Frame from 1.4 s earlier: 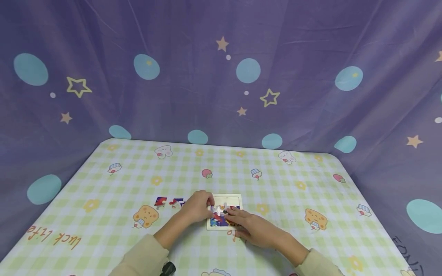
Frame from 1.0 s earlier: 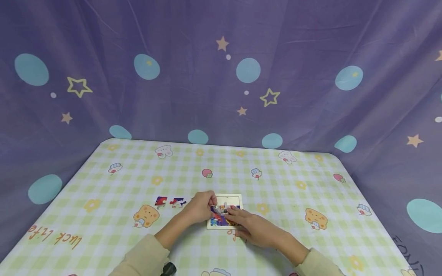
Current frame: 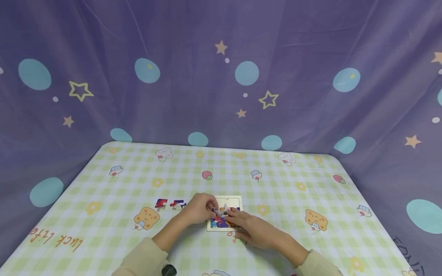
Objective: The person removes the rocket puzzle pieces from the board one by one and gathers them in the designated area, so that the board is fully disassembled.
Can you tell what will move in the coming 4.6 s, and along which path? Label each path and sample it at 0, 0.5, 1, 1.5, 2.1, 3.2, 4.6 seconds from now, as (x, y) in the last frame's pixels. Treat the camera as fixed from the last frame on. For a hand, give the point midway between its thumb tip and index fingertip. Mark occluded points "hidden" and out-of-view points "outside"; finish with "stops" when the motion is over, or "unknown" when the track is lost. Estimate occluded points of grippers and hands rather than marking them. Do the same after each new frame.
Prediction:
purple and white puzzle piece: (216, 212) (209, 207) (185, 209) (164, 221) (157, 217) stops
left hand: (211, 213) (203, 205) (177, 208) (155, 219) (148, 215) (148, 216) (215, 212)

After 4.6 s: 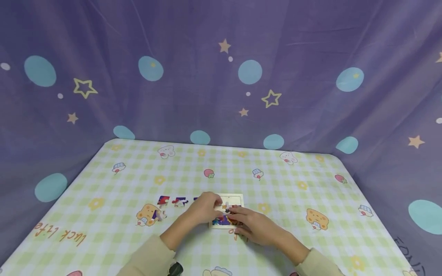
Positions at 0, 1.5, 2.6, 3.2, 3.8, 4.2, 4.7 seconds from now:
white puzzle piece with dark spot: (227, 209) (227, 210) (226, 208) (216, 209) (205, 213) (198, 214) (178, 217)
left hand: (217, 209) (223, 206) (219, 204) (209, 204) (200, 207) (192, 209) (174, 212)

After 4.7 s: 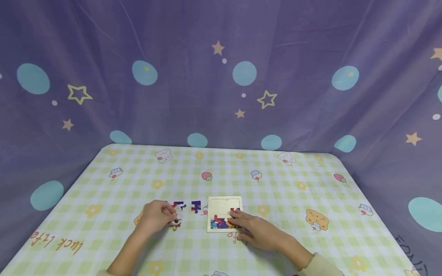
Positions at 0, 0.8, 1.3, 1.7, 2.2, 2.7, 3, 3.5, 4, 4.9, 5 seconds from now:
left hand: (171, 216) (169, 217) (168, 217) (175, 212) (202, 211) (219, 212) (225, 214) (226, 212) stops

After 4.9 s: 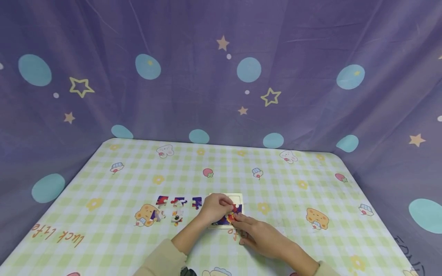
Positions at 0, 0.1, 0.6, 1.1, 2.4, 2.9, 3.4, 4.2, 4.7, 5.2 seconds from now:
purple and red puzzle piece: (237, 209) (237, 208) (237, 208) (233, 199) (197, 214) stops
left hand: (228, 208) (228, 207) (227, 207) (223, 196) (188, 212) (188, 212) (198, 211) (212, 215) stops

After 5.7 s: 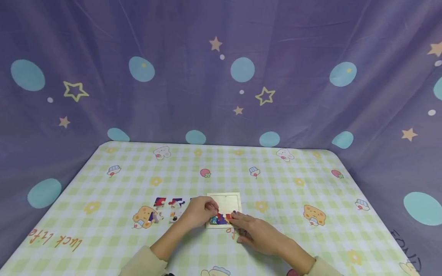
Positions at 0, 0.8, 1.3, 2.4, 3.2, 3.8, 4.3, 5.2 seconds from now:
blue and red puzzle piece: (214, 219) (209, 219) (191, 222) (150, 234) stops
left hand: (213, 212) (204, 215) (186, 217) (142, 230) (141, 230) (155, 207) (194, 207) (215, 219)

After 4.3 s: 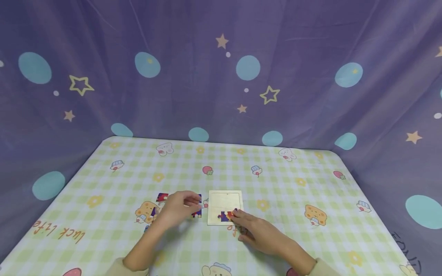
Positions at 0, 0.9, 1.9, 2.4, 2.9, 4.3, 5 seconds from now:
purple and orange puzzle piece: (225, 216) (225, 216) (228, 215) (227, 216) (227, 217) (207, 215) (181, 221)
left hand: (196, 203) (216, 216) (223, 217) (219, 215) (220, 213) (198, 213) (173, 219)

